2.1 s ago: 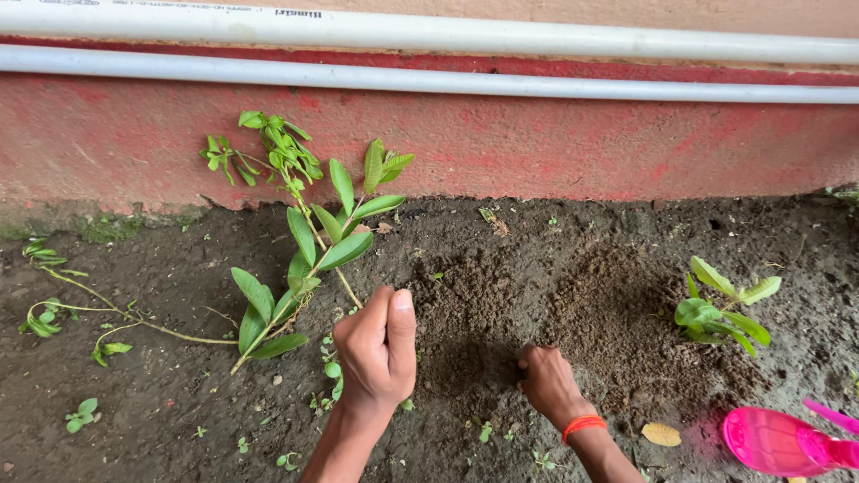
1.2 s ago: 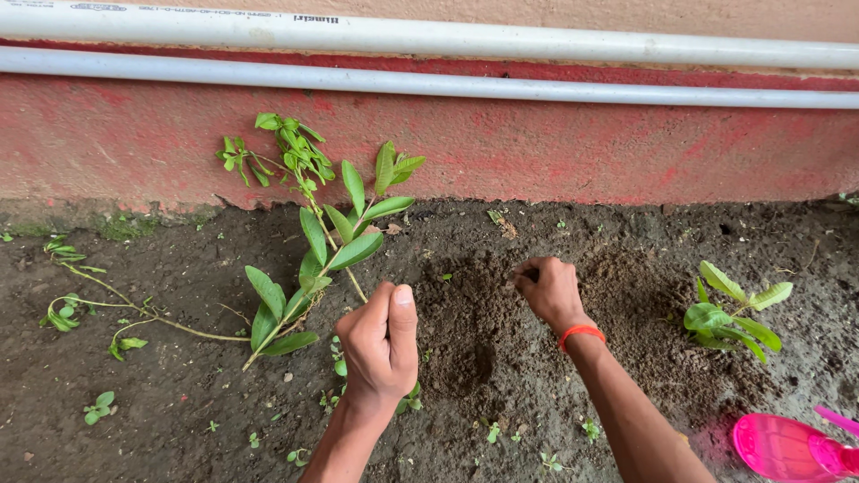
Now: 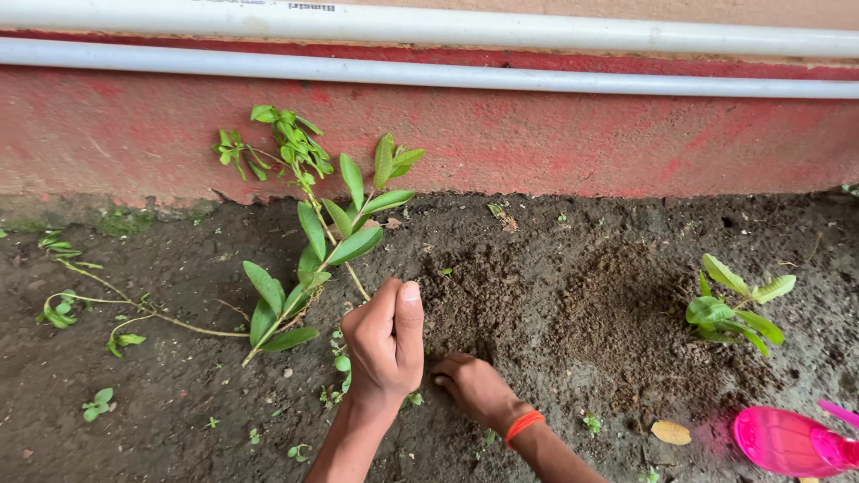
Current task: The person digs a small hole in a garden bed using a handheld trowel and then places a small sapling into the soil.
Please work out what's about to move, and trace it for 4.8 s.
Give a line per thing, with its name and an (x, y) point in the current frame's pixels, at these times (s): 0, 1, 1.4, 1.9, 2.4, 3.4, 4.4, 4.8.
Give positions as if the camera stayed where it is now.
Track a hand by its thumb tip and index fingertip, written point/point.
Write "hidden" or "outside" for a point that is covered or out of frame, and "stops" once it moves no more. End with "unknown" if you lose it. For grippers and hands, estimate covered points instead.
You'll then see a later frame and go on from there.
wooden-handled metal trowel: hidden hidden hidden (378, 350) (369, 347) (511, 333) (530, 343) (537, 270)
left hand: (407, 291)/(407, 322) (388, 298)/(395, 331) (370, 285)/(375, 316) (344, 287)/(354, 324) (331, 288)/(345, 327) (401, 345)/(395, 328) (381, 349)/(384, 376) (380, 346)/(384, 375)
right hand: (437, 381)/(437, 373) (442, 361)/(440, 362) (445, 360)/(458, 340) (446, 385)/(455, 387) (453, 317)/(445, 314) (521, 296)/(517, 332) (598, 294)/(587, 315) (566, 223)/(540, 261)

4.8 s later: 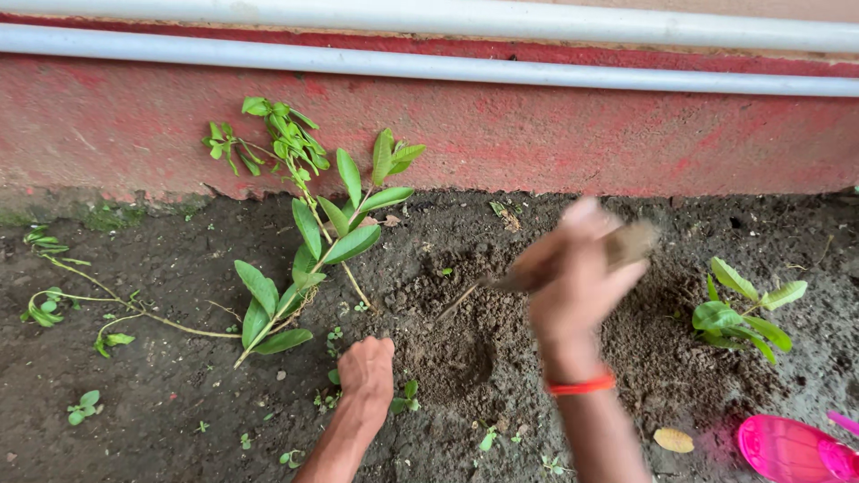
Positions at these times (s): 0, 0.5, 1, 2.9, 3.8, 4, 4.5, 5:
wooden-handled metal trowel: (550, 271) (510, 322) (487, 350) (530, 344) (523, 417) (548, 400) (591, 294) (552, 351)
right hand: (583, 222)/(553, 261) (519, 295)/(513, 305) (484, 334)/(482, 356) (542, 300)/(528, 334) (542, 475)/(550, 472) (583, 421)/(584, 425) (651, 264)/(644, 310) (602, 339)/(604, 347)

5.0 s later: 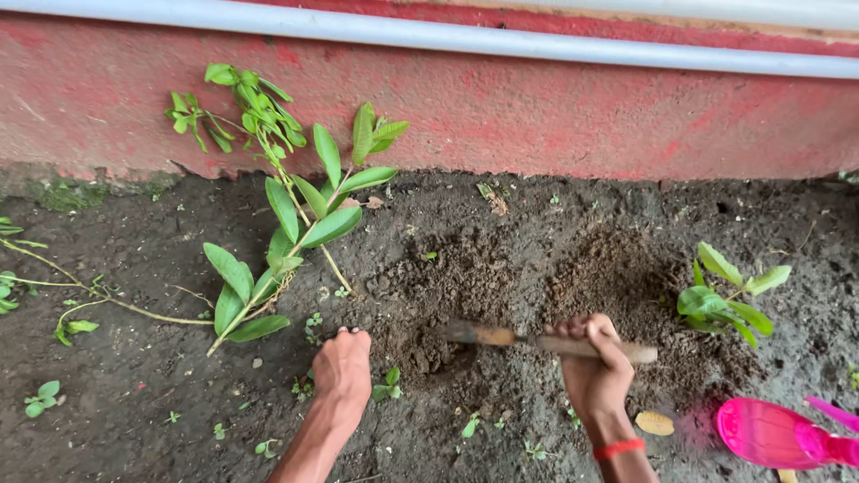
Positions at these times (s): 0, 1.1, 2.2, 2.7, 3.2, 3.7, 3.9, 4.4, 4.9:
wooden-handled metal trowel: (544, 342) (526, 312) (514, 345) (538, 339) (479, 331) (532, 341) (530, 356) (488, 325) (540, 301)
left hand: (359, 336)/(361, 349) (352, 334)/(364, 364) (360, 334)/(361, 353) (350, 335)/(360, 359) (351, 337)/(356, 352) (348, 333)/(363, 363) (348, 341)/(358, 366) (353, 337)/(356, 361) (353, 338)/(361, 357)
right hand: (595, 330)/(597, 338) (572, 268)/(559, 275) (517, 340)/(514, 361) (605, 311)/(598, 341) (473, 315)/(483, 343) (591, 318)/(587, 340) (590, 335)/(580, 368) (495, 318)/(501, 342) (583, 266)/(584, 291)

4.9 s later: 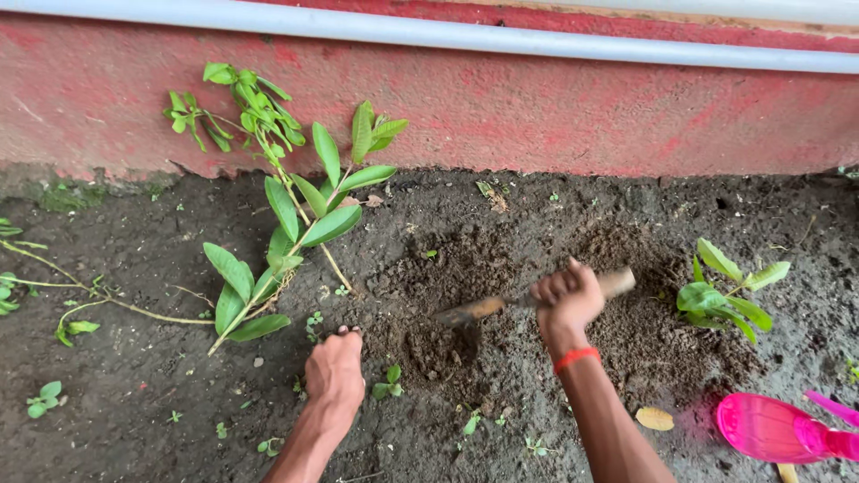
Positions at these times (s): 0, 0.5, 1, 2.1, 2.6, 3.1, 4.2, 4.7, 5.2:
wooden-handled metal trowel: (532, 299) (550, 298) (495, 300) (457, 339) (489, 341) (466, 321) (459, 320) (466, 350) (490, 342)
left hand: (345, 339)/(353, 358) (350, 337)/(351, 359) (351, 339)/(354, 355) (344, 337)/(354, 362) (343, 333)/(354, 368) (341, 330)/(337, 345) (340, 325)/(352, 357) (344, 324)/(355, 364) (338, 323)/(346, 374)
right hand: (574, 264)/(575, 289) (599, 282)/(597, 320) (505, 270)/(504, 294) (441, 332)/(468, 346) (512, 323)/(504, 348) (457, 294)/(461, 324) (451, 295)/(447, 290) (440, 348)/(477, 361) (523, 313)/(503, 345)

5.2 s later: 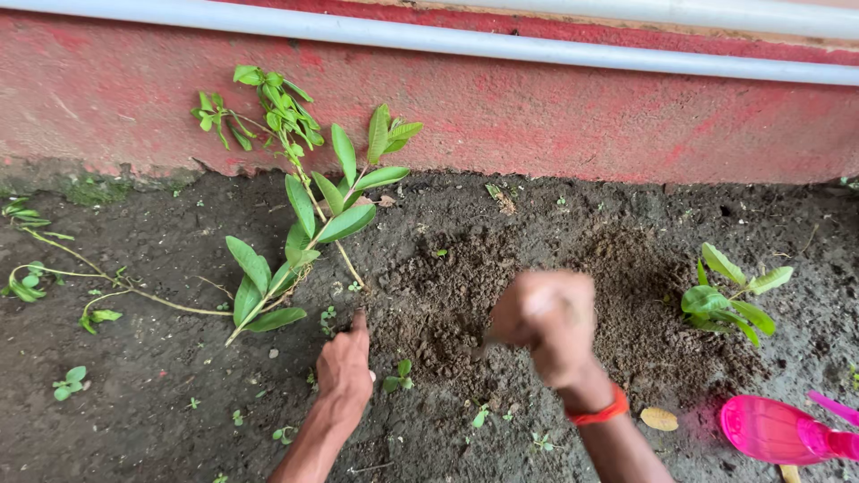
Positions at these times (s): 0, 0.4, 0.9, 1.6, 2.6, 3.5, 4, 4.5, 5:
wooden-handled metal trowel: (510, 333) (466, 406) (459, 370) (465, 406) (544, 290) (463, 374) (513, 316) (497, 405) (520, 346)
left hand: (355, 317)/(363, 366) (354, 315)/(363, 362) (359, 330)/(359, 351) (357, 323)/(364, 356) (359, 326)/(365, 354) (361, 323)/(370, 364) (361, 324)/(365, 361) (362, 330)/(363, 330) (361, 326)/(360, 349)
right hand: (544, 305)/(522, 337) (462, 466)/(490, 465) (510, 351)/(477, 385) (462, 456)/(476, 470) (566, 247)/(553, 300) (464, 397)/(469, 414) (507, 276)/(509, 306) (493, 453)/(504, 461) (549, 303)/(538, 339)

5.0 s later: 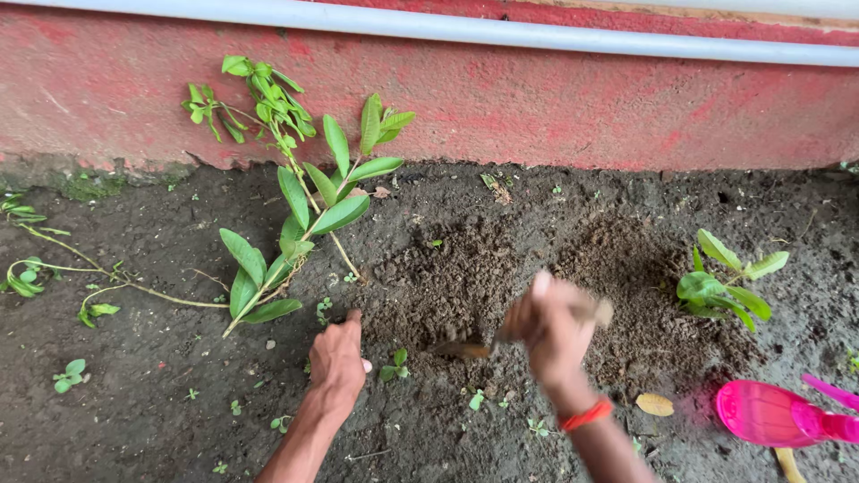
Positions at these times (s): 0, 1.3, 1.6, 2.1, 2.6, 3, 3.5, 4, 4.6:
wooden-handled metal trowel: (510, 335) (537, 281) (510, 306) (513, 330) (507, 334) (490, 393) (522, 327) (488, 350) (490, 380)
left hand: (354, 319)/(354, 342) (351, 315)/(358, 357) (351, 315)/(358, 359) (349, 331)/(347, 318) (349, 325)/(348, 309) (352, 324)/(354, 316) (355, 320)/(357, 352) (357, 334)/(358, 316) (349, 320)/(350, 346)
right hand: (538, 292)/(528, 328) (606, 226)/(590, 261) (505, 256)/(523, 287) (506, 304)/(530, 332) (496, 309)/(509, 330) (485, 418)/(491, 440) (534, 300)/(521, 320) (476, 353)/(504, 371) (517, 409)/(489, 414)

